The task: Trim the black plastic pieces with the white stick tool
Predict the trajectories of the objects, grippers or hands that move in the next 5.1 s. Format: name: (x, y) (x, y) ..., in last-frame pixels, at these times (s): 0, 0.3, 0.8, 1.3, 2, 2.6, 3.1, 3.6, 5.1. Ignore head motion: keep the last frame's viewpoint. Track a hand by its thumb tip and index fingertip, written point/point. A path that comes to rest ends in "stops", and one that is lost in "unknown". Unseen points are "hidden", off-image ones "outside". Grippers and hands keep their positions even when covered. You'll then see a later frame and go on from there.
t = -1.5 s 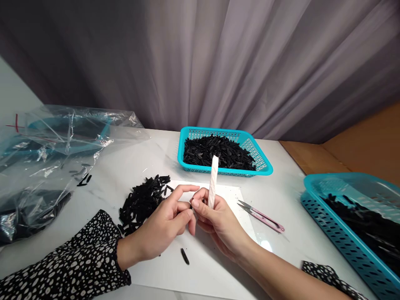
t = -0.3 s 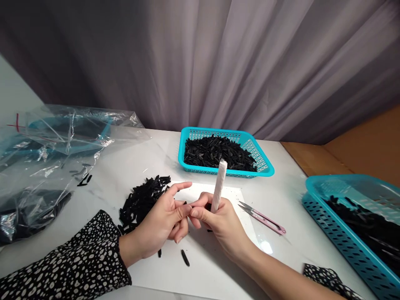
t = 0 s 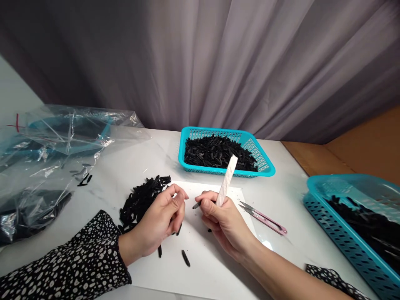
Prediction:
white stick tool: (226, 182) (230, 181) (231, 181) (228, 181) (224, 183) (228, 182) (214, 186) (230, 182) (230, 181)
small bunch of black plastic pieces: (196, 205) (201, 201) (202, 200) (203, 202) (201, 202) (205, 203) (191, 204) (201, 200) (206, 199)
left hand: (186, 190)/(188, 200) (187, 196)/(192, 199) (193, 199)/(184, 209) (197, 203)/(185, 212) (195, 212)/(193, 212) (192, 196)/(183, 204) (200, 213)/(180, 209) (188, 206)/(191, 203) (194, 200)/(190, 195)
right hand: (201, 198)/(198, 203) (205, 193)/(200, 199) (206, 194)/(200, 196) (206, 192)/(200, 199) (202, 197)/(197, 203) (208, 197)/(202, 203) (195, 200)/(196, 213) (203, 195)/(197, 199) (201, 198)/(199, 196)

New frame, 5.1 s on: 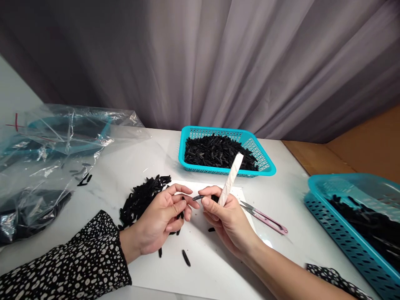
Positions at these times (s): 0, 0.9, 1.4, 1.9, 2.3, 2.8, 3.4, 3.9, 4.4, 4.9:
white stick tool: (231, 181) (217, 181) (221, 181) (221, 179) (221, 179) (217, 181) (218, 182) (223, 181) (217, 181) (222, 182)
small bunch of black plastic pieces: (206, 198) (208, 209) (198, 200) (202, 199) (203, 199) (194, 201) (196, 203) (201, 201) (207, 209) (198, 202)
left hand: (194, 200)/(191, 195) (194, 202)/(194, 188) (193, 211)/(194, 190) (197, 201)/(191, 194) (195, 201)/(191, 193) (196, 204)/(190, 193) (193, 206)/(192, 194) (195, 199)/(188, 198) (196, 202)/(200, 193) (186, 205)/(188, 204)
right hand: (202, 197)/(200, 195) (201, 191)/(199, 201) (201, 194)/(197, 201) (204, 193)/(199, 197) (204, 194)/(199, 196) (198, 196)/(207, 204) (198, 198)/(200, 205) (203, 195)/(197, 197) (199, 192)/(199, 205) (201, 196)/(202, 204)

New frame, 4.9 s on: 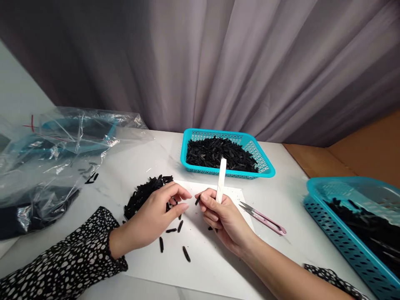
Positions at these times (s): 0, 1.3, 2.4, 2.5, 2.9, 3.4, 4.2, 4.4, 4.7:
white stick tool: (221, 182) (232, 150) (224, 191) (222, 192) (232, 182) (239, 176) (237, 176) (237, 176) (240, 177)
handful of black plastic pieces: hidden (161, 190) (183, 211) stops
small bunch of black plastic pieces: (198, 200) (209, 168) hidden hidden hidden hidden hidden hidden hidden
left hand: (187, 203)/(190, 201) (170, 171)/(165, 180) (200, 186)/(194, 194) (200, 183)/(195, 194) (205, 194)/(202, 199) (207, 192)/(204, 207) (204, 191)/(201, 208) stops
right hand: (202, 194)/(202, 202) (211, 163)/(205, 167) (193, 200)/(194, 202) (194, 198)/(194, 202) (202, 190)/(200, 191) (207, 186)/(203, 189) (212, 188)/(204, 190) (211, 187)/(204, 190) (211, 185)/(203, 187)

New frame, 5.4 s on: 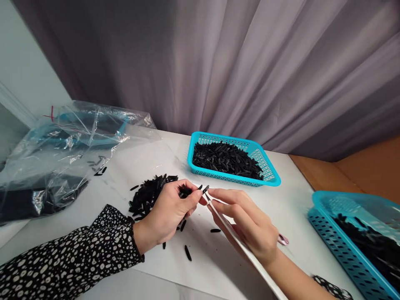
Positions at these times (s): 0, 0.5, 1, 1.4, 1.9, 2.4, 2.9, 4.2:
white stick tool: (245, 250) (246, 249) (237, 263) (271, 241) (254, 224) (259, 228) (260, 218) (261, 221)
handful of black plastic pieces: (184, 193) (184, 193) (184, 193) (183, 193) (187, 196) (189, 197) (189, 198) (190, 207)
left hand: (207, 190)/(200, 198) (206, 190)/(199, 198) (207, 190)/(198, 200) (208, 190)/(197, 198) (209, 194)/(204, 202) (213, 197)/(205, 201) (216, 201)/(204, 207) (213, 198)/(206, 210)
right hand: (218, 208)/(214, 212) (214, 207)/(210, 211) (215, 207)/(207, 215) (225, 191)/(224, 196) (211, 190)/(208, 196) (217, 190)/(212, 190) (217, 187)/(211, 195) (216, 187)/(212, 199)

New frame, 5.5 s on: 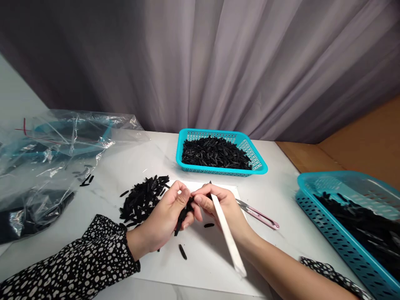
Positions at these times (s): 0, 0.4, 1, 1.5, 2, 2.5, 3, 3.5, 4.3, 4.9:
white stick tool: (227, 235) (241, 219) (242, 216) (247, 194) (243, 220) (247, 215) (262, 209) (256, 201) (246, 211) (258, 213)
handful of black plastic pieces: (183, 213) (177, 214) (174, 209) (174, 208) (175, 207) (177, 209) (178, 208) (182, 212) (178, 218) (178, 204)
left hand: (192, 185)/(187, 202) (195, 185)/(185, 199) (193, 184)/(186, 193) (195, 190)/(183, 199) (189, 183)/(186, 196) (190, 187)/(192, 186) (188, 185)/(194, 176) (194, 188)/(189, 196) (196, 199)/(195, 207) (195, 188)/(189, 198)
right hand: (195, 194)/(194, 200) (201, 188)/(198, 190) (203, 189)/(199, 188) (205, 184)/(200, 193) (200, 191)/(196, 195) (202, 189)/(198, 187) (209, 189)/(206, 191) (207, 185)/(202, 195) (203, 186)/(203, 197) (205, 186)/(198, 186)

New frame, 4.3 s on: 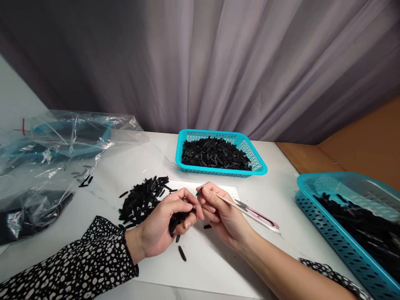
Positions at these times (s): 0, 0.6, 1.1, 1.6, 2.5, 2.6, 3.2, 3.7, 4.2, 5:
white stick tool: (246, 212) (257, 214) (255, 211) (310, 227) (235, 223) (238, 222) (248, 222) (251, 218) (258, 215) (260, 204)
handful of black plastic pieces: (177, 219) (177, 205) (176, 204) (175, 205) (171, 202) (172, 201) (178, 203) (178, 204) (181, 213) (182, 210)
left hand: (196, 200)/(194, 208) (194, 189)/(189, 199) (197, 193)/(193, 195) (196, 189)/(190, 197) (193, 194)/(186, 202) (194, 193)/(188, 201) (199, 195)/(192, 209) (200, 201)/(191, 209) (192, 186)/(193, 197) (194, 192)/(192, 196)
right hand: (203, 187)/(202, 198) (204, 187)/(197, 187) (203, 184)/(196, 189) (290, 192)/(285, 195) (194, 193)/(189, 193) (197, 191)/(191, 192) (202, 189)/(190, 193) (202, 188)/(198, 199) (208, 185)/(198, 188) (208, 184)/(205, 194)

